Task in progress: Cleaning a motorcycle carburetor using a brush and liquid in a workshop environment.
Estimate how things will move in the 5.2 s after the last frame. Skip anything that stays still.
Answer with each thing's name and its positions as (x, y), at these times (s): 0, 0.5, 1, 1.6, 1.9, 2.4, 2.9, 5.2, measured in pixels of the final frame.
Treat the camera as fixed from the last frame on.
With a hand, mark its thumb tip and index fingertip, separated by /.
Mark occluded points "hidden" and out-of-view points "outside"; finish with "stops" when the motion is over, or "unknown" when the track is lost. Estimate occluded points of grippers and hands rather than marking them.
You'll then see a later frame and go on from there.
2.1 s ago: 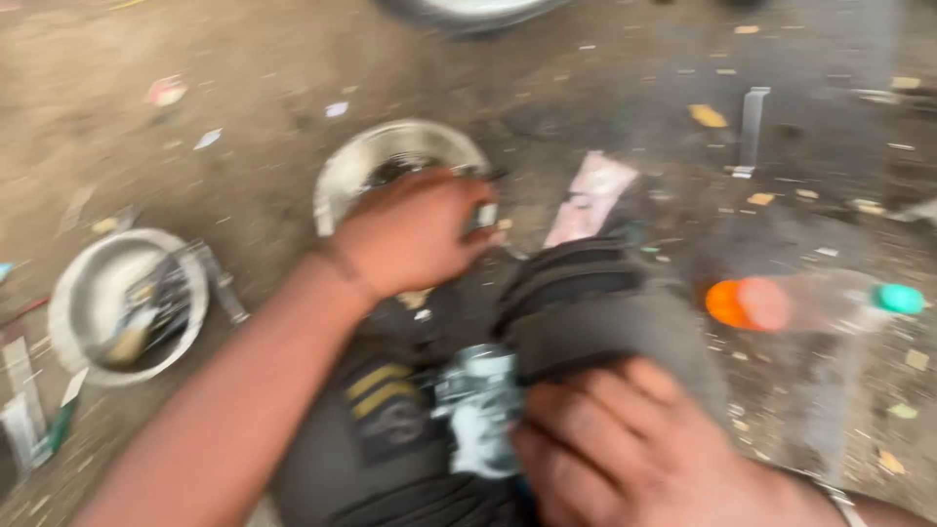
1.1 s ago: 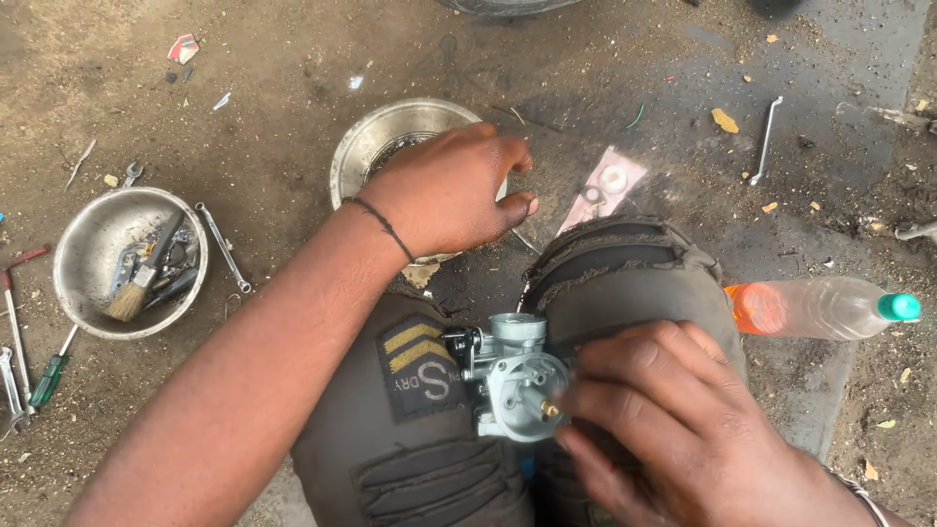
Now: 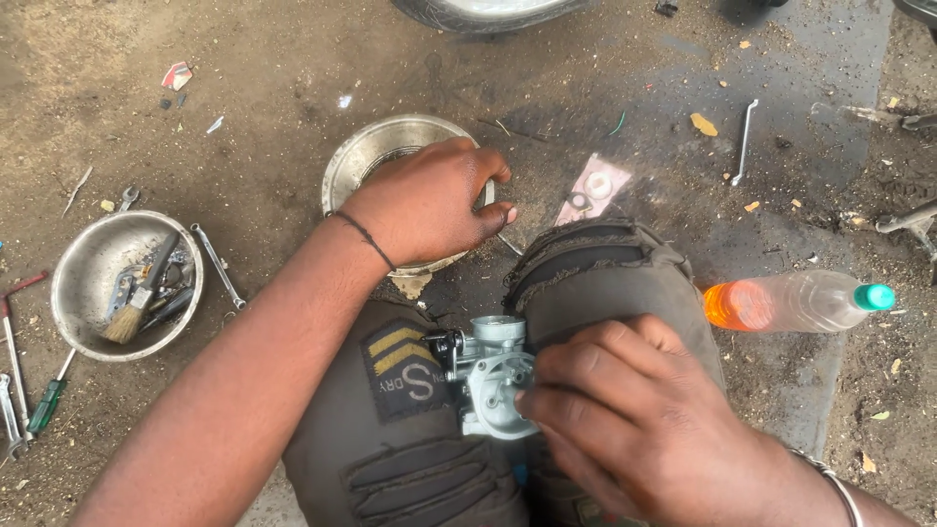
silver carburetor body: (496, 381) (477, 367) (471, 370) (467, 393) (469, 390) (476, 362) stops
pliers with brown handles: hidden (722, 322) (722, 322) (722, 322) (722, 322) (722, 322) (652, 306) (815, 417)
left hand: (510, 218)/(497, 180) (496, 212)/(479, 177) (487, 215)/(484, 170) (496, 217)/(484, 175) (501, 206)/(488, 165) (461, 228)/(451, 182) (456, 223)/(448, 183) (505, 167)/(488, 117)
right hand: (550, 437)/(528, 399) (510, 435)/(505, 399) (539, 448)/(517, 402) (533, 466)/(524, 418) (538, 458)/(523, 402) (683, 491)/(699, 390) (639, 339)/(659, 324) (846, 429)/(818, 385)

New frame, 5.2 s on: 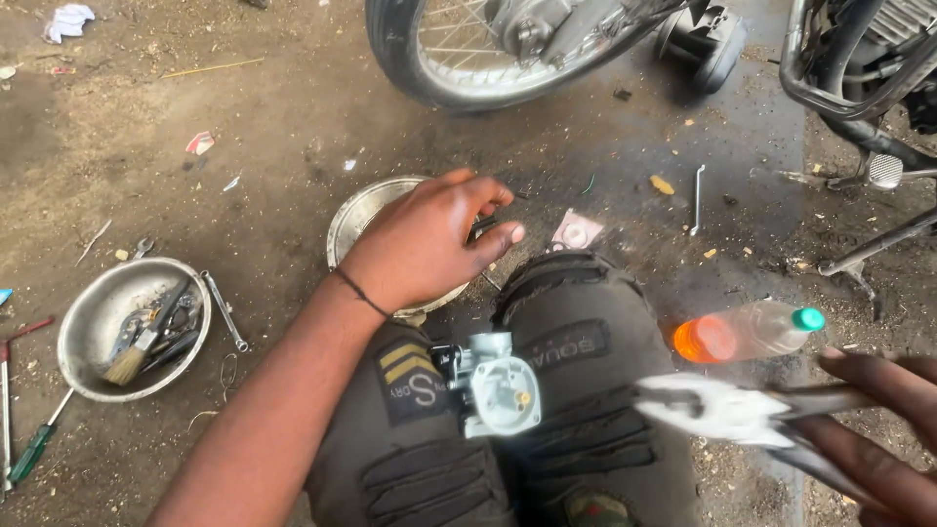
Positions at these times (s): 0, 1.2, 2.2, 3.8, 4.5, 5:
pliers with brown handles: (769, 417) (666, 387) (661, 386) (642, 389) (617, 364) (617, 377)
left hand: (518, 235)/(500, 201) (528, 236)/(512, 199) (538, 236)/(525, 197) (466, 242)/(461, 208) unknown
right hand: (801, 445)/(771, 406) (791, 372)/(693, 361) (801, 365)/(758, 352) (641, 428)/(642, 412) (611, 355)/(618, 342) (568, 265)/(562, 257)

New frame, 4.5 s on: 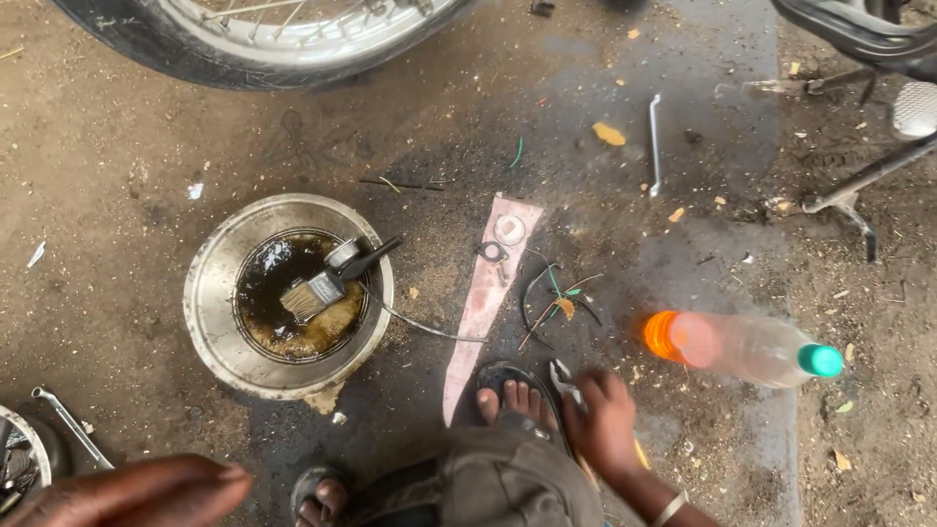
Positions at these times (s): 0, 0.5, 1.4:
right hand: (564, 394)/(571, 377) (505, 274)/(497, 261) (666, 460)/(674, 462)

